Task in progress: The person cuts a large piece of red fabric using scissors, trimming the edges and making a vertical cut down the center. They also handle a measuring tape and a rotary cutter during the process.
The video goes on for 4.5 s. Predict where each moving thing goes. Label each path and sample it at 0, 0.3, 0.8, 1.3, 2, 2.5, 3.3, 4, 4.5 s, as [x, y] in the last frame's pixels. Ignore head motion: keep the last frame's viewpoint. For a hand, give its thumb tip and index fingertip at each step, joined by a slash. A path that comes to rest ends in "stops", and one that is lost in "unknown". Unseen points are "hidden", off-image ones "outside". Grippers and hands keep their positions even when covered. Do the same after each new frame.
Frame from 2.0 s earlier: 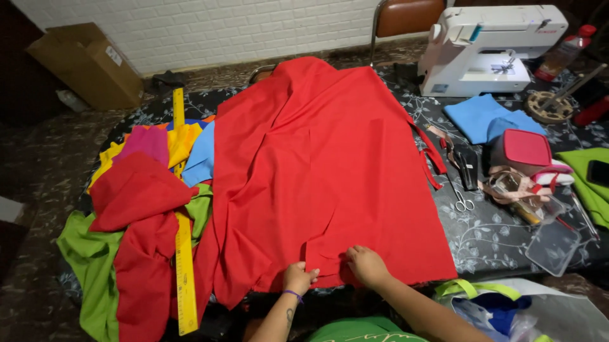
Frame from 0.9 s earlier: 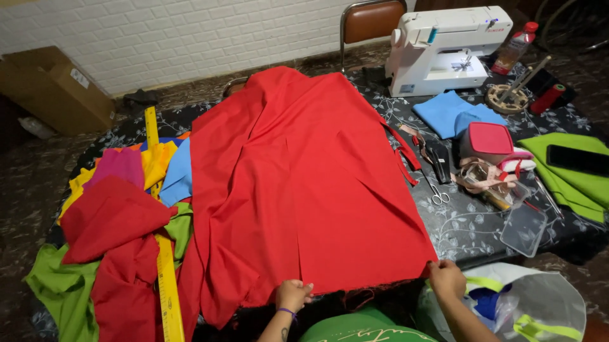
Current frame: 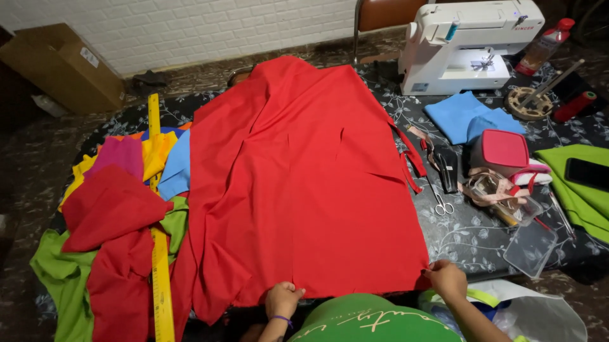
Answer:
red fabric panel: [350, 207] [351, 209] [349, 207] [351, 205] [336, 113] [350, 189] [350, 201] stops
left hand: [305, 290]/[296, 292] [300, 286]/[294, 286] [300, 289]/[294, 292] [308, 271]/[304, 272] [276, 168]/[274, 169] [303, 262]/[300, 264] [304, 284]/[298, 281] [302, 290]/[298, 287] [301, 290]/[297, 288]
right hand: [426, 270]/[430, 274] [421, 272]/[432, 280] [420, 275]/[428, 282] [416, 261]/[410, 254] [429, 140]/[436, 146] [420, 235]/[427, 243] [431, 268]/[435, 272] stops

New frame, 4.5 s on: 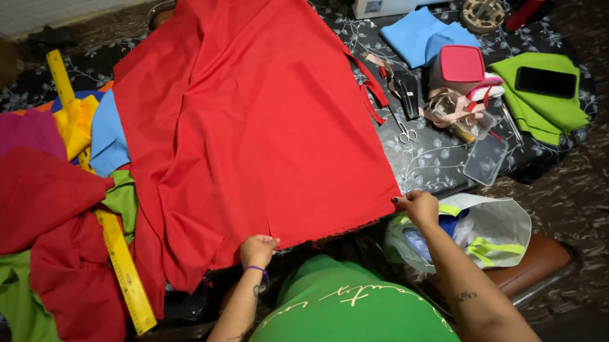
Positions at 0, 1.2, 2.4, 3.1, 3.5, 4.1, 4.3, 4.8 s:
red fabric panel: [312, 150] [312, 146] [313, 149] [310, 149] [304, 143] [311, 132] stops
left hand: [276, 242]/[272, 240] [344, 235]/[357, 221] [359, 216]/[366, 196] [358, 215]/[372, 200] stops
right hand: [394, 200]/[401, 203] [398, 184]/[397, 177] [374, 156]/[375, 154] [375, 154]/[377, 151] [380, 174]/[382, 171] [474, 130]/[475, 127] [468, 131]/[468, 129] [455, 126]/[469, 130]

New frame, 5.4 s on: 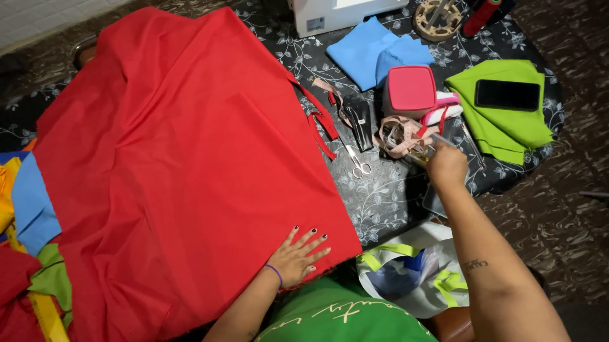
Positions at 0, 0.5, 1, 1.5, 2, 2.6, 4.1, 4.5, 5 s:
pale pink measuring tape: [403, 137] [403, 137] [395, 134] [406, 120] [400, 122] stops
right hand: [439, 159]/[436, 152] [438, 156]/[435, 146] [399, 158]/[393, 125] [427, 105]/[425, 98] [415, 142]/[414, 145] [409, 138]/[413, 139] [410, 143]/[413, 139] [413, 143]/[409, 139] [405, 143]/[406, 140]

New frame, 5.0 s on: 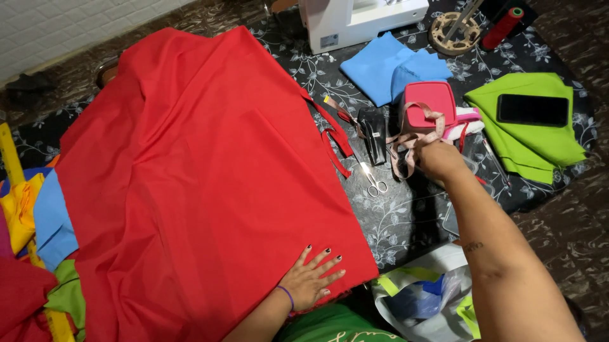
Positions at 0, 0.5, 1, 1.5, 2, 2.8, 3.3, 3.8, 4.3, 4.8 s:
round white pin wheel: hidden hidden hidden hidden hidden hidden [447, 172] [438, 172] [397, 197] [399, 192]
right hand: [421, 160]/[422, 157] [429, 161]/[425, 159] [427, 161]/[424, 168] [434, 174]/[436, 174] [436, 169]/[436, 166] [415, 196]/[410, 189] [453, 182]/[457, 182] [454, 184]/[451, 178] [409, 204]/[410, 199] [409, 210]/[411, 199]

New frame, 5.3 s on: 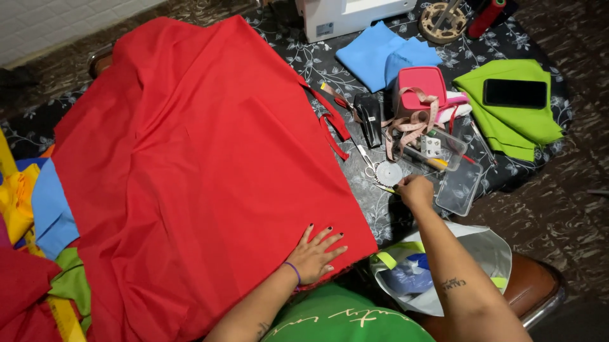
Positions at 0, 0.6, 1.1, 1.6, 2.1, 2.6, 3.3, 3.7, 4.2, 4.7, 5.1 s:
round white pin wheel: [388, 173] [382, 178] stops
small sewing pin: hidden hidden [384, 224] [366, 242] [363, 243] [363, 244] hidden hidden hidden hidden [357, 254]
left hand: [332, 268]/[346, 248] [368, 229]/[381, 194] [362, 240]/[375, 213] [347, 266]/[363, 245] [347, 268]/[362, 245] [347, 269]/[362, 246] [347, 269]/[362, 246] [346, 270]/[362, 246] [342, 269]/[354, 243] [302, 267]/[301, 246] [304, 261]/[303, 248]
right hand: [403, 186]/[399, 186] [393, 189]/[387, 189] [392, 228]/[388, 224] [372, 247]/[364, 243] [368, 249]/[360, 247] [366, 252]/[357, 249] [361, 255]/[364, 250] [354, 260]/[361, 254] [374, 230]/[377, 226] [378, 196]/[378, 192] [384, 191]/[384, 194]

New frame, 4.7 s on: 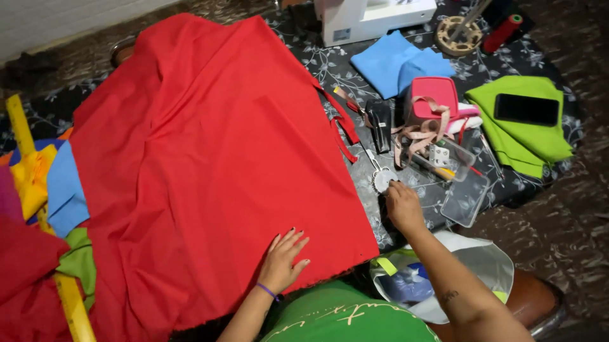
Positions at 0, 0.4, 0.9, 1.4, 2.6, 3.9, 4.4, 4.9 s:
left hand: [308, 260]/[308, 239] [310, 254]/[310, 241] [320, 250]/[320, 237] [319, 252]/[319, 239] [267, 313]/[272, 288] [277, 308]/[289, 285] stops
right hand: [387, 197]/[387, 193] [394, 192]/[393, 195] [391, 191]/[392, 191] [397, 197]/[397, 193] [306, 265]/[299, 265] [304, 269]/[300, 271] stops

